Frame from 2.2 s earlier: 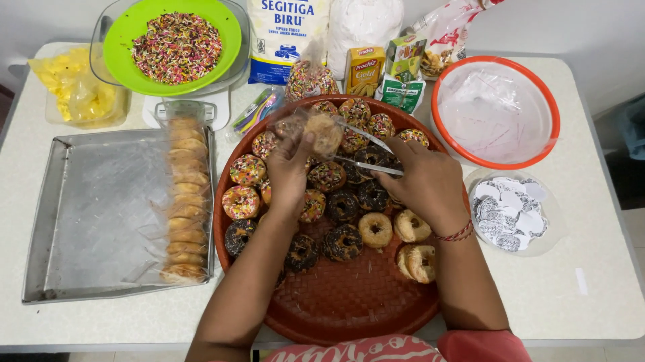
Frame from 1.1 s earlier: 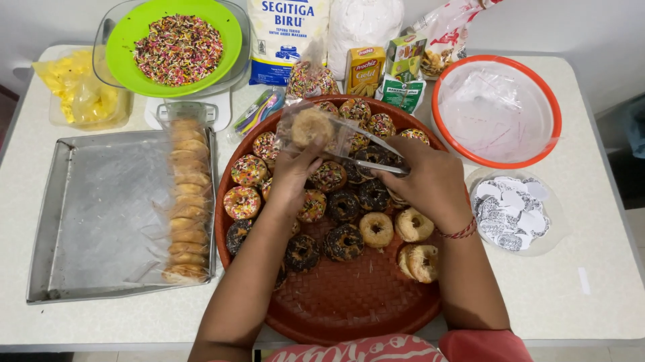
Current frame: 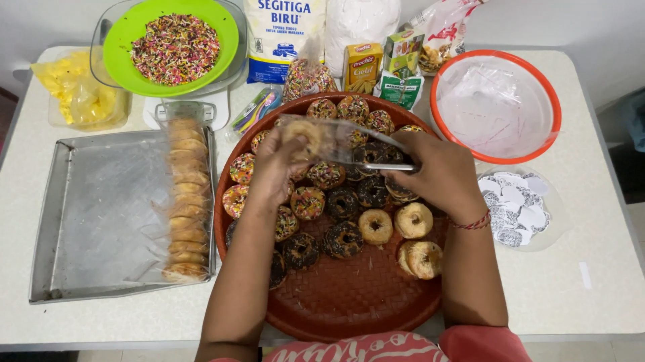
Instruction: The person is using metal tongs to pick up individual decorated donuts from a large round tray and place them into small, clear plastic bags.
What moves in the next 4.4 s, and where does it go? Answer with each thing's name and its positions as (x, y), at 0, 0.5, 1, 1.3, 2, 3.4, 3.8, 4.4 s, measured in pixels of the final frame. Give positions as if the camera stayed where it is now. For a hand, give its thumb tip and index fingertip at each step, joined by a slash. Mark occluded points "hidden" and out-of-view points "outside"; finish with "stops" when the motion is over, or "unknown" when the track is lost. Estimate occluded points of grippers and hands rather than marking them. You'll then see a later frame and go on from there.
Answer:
metal tongs: (381, 154) (374, 148) (372, 144) (368, 148) (379, 159) stops
plain golden donut: (301, 139) (44, 183) (144, 136) (151, 130) stops
small clear plastic bag: (316, 140) (26, 166) (144, 132) (151, 127) (153, 131) stops
left hand: (305, 137)/(300, 125) (56, 191)/(33, 185) (149, 143)/(141, 142) (153, 143)/(140, 140) (53, 158)/(58, 174) (247, 191)/(248, 203) (252, 190)/(257, 200) (268, 188)/(265, 185)
right hand: (391, 173)/(393, 134) (382, 165)/(393, 134) (379, 165)/(390, 131) (379, 171)/(385, 137) (407, 163)/(415, 126) (508, 97)/(538, 87) (470, 125)/(479, 127) (547, 82)/(507, 93)

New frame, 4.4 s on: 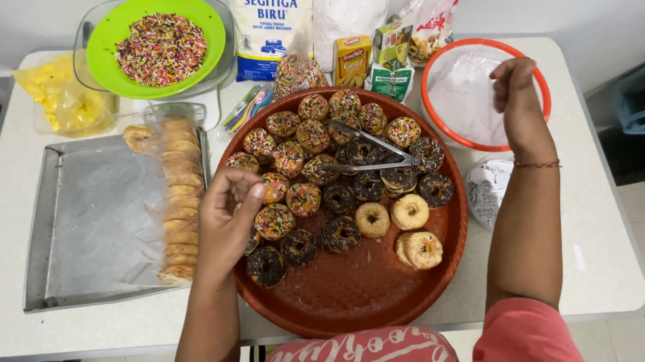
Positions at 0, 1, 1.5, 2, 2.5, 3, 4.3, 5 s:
metal tongs: (373, 153) (373, 153) (369, 150) (364, 146) (482, 258) (439, 261) (375, 153) (371, 171)
plain golden donut: (424, 249) (424, 249) (424, 249) (424, 249) (424, 249) (416, 245) (336, 151) (341, 149)
small clear plastic bag: hidden (351, 165) (324, 151) (306, 147) (304, 143) (302, 140) (287, 135) (298, 136)
plain golden donut: (404, 248) (404, 248) (404, 248) (404, 248) (404, 248) (404, 248) (311, 154) (312, 157)
left hand: (260, 186)/(258, 184) (338, 168)/(338, 165) (316, 151)/(317, 163) (292, 141)/(302, 160) (293, 145)/(300, 152) (289, 143)/(297, 154) (274, 135)/(286, 147) (285, 135)/(291, 146)
right hand: (535, 65)/(496, 79) (507, 101)/(503, 82) (384, 157)/(389, 126) (376, 171)/(375, 123) (493, 290)/(498, 242) (445, 285)/(456, 258) (398, 178)/(398, 145) (385, 192)/(396, 175)

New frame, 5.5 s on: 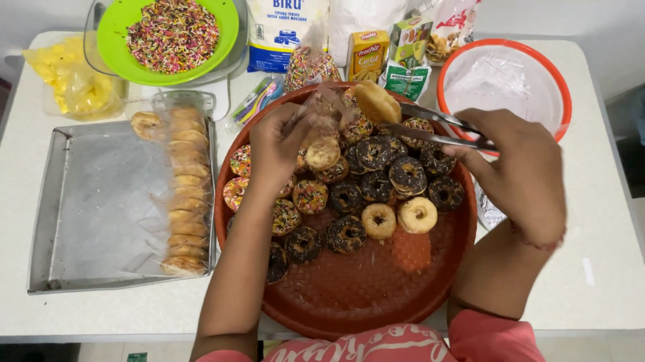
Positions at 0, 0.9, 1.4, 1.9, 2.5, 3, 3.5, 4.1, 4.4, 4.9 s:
metal tongs: (438, 128) (393, 123) (383, 127) (377, 131) (375, 131) (374, 132) (384, 119) (378, 135) (379, 136) (381, 130)
plain golden donut: (377, 104) (346, 126) (338, 133) (333, 139) (332, 138) (332, 140) (321, 123) (317, 118) (323, 122) (330, 115)
small clear plastic bag: (321, 116) (312, 126) (315, 128) (321, 133) (320, 134) (322, 136) (310, 122) (302, 111) (308, 114) (315, 110)
left hand: (313, 116)/(315, 123) (298, 122)/(303, 123) (294, 124)/(304, 130) (301, 129)/(315, 129) (311, 135)/(317, 128) (312, 135)/(321, 131) (302, 123)/(311, 117) (303, 115)/(314, 113) (308, 116)/(314, 117) (314, 118)/(326, 117)
right hand: (446, 148)/(456, 118) (400, 134)/(404, 105) (393, 135)/(393, 110) (389, 137)/(391, 113) (390, 136)/(391, 111) (389, 136)/(390, 114) (399, 135)/(401, 100) (393, 144)/(385, 135) (392, 146)/(382, 138) (391, 141)/(385, 131)

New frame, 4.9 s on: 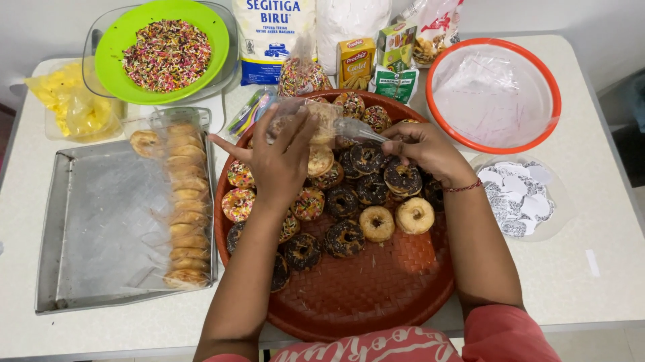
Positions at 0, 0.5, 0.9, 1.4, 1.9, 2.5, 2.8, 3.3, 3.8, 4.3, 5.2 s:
metal tongs: (373, 134) (374, 126) (373, 139) (372, 139) (371, 142) (370, 145) (373, 141) (380, 117) (381, 116) (379, 119) (374, 136)
plain golden donut: (321, 123) (320, 109) (313, 135) (313, 132) (311, 137) (309, 142) (305, 141) (25, 199) (139, 161) (156, 153) (152, 159)
small clear plastic bag: (305, 119) (313, 109) (309, 134) (316, 133) (319, 139) (326, 141) (317, 140) (15, 187) (140, 166) (156, 160) (150, 159)
left hand: (305, 127)/(317, 124) (332, 142)/(301, 101) (287, 127)/(275, 106) (307, 137)/(295, 116) (311, 142)/(302, 121) (317, 148)/(311, 126) (301, 141)/(300, 125) (39, 212)/outside (141, 167)/(133, 155) (166, 163)/(148, 138) (73, 249)/(113, 229)
right hand: (383, 144)/(377, 134) (385, 142)/(382, 128) (378, 152)/(375, 131) (378, 150)/(375, 131) (376, 154)/(374, 135) (375, 155)/(370, 136) (379, 159)/(376, 131) (391, 135)/(389, 111) (390, 138)/(390, 114) (384, 143)/(386, 113) (387, 157)/(388, 127)

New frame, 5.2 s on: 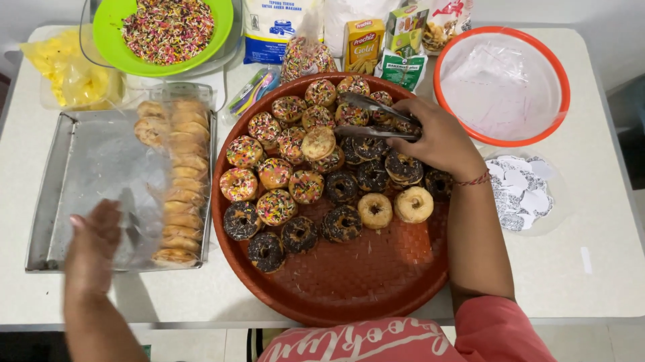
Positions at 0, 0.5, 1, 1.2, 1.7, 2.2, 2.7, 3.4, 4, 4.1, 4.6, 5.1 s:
metal tongs: (379, 119) (372, 140) (388, 142) (388, 142) (388, 142) (388, 142) (388, 142) (375, 139) (371, 144) (373, 145) (370, 138) (360, 139)
small clear plastic bag: hidden hidden hidden hidden (461, 87) (327, 143) (335, 151) (308, 113) (298, 126) (298, 125) (297, 107) (309, 111)
left hand: (68, 216)/(109, 200) (122, 211)/(158, 189) (27, 259)/(72, 211) (24, 279)/(21, 236) (265, 180)/(271, 143) (321, 134)/(332, 124) (322, 129)/(341, 134) (322, 134)/(320, 134) (302, 110)/(314, 121) (300, 109)/(310, 113) (287, 111)/(301, 105) (297, 113)/(307, 113)
right hand: (391, 142)/(393, 111) (381, 164)/(388, 126) (474, 91)/(475, 79) (467, 121)/(467, 110) (462, 87)/(455, 77) (324, 176)/(318, 152) (346, 151)/(350, 129) (354, 148)/(364, 120) (388, 170)/(390, 129) (389, 167)/(391, 129) (384, 156)/(384, 130) (371, 151)/(371, 129)

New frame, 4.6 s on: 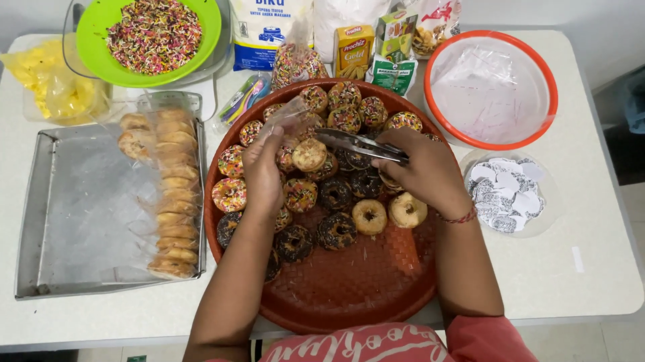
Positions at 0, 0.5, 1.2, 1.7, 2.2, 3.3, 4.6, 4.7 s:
metal tongs: (363, 146) (353, 148) (349, 144) (339, 139) (337, 147) (324, 171) (333, 154) (353, 147)
small clear plastic bag: (288, 119) (300, 122) (305, 116) (307, 117) (318, 122) (306, 157) (253, 147) (245, 145)
left hand: (278, 122)/(292, 116) (289, 125)/(299, 124) (296, 138)/(309, 133) (300, 137)/(314, 127) (316, 142)/(309, 117) (310, 172)/(264, 104) (233, 131)/(219, 130) (220, 125)/(218, 128)
right hand: (377, 165)/(376, 138) (364, 159)/(364, 137) (359, 159)/(358, 140) (347, 157)/(354, 130) (354, 161)/(351, 148) (341, 185)/(324, 165) (347, 178)/(351, 143) (361, 172)/(371, 132)

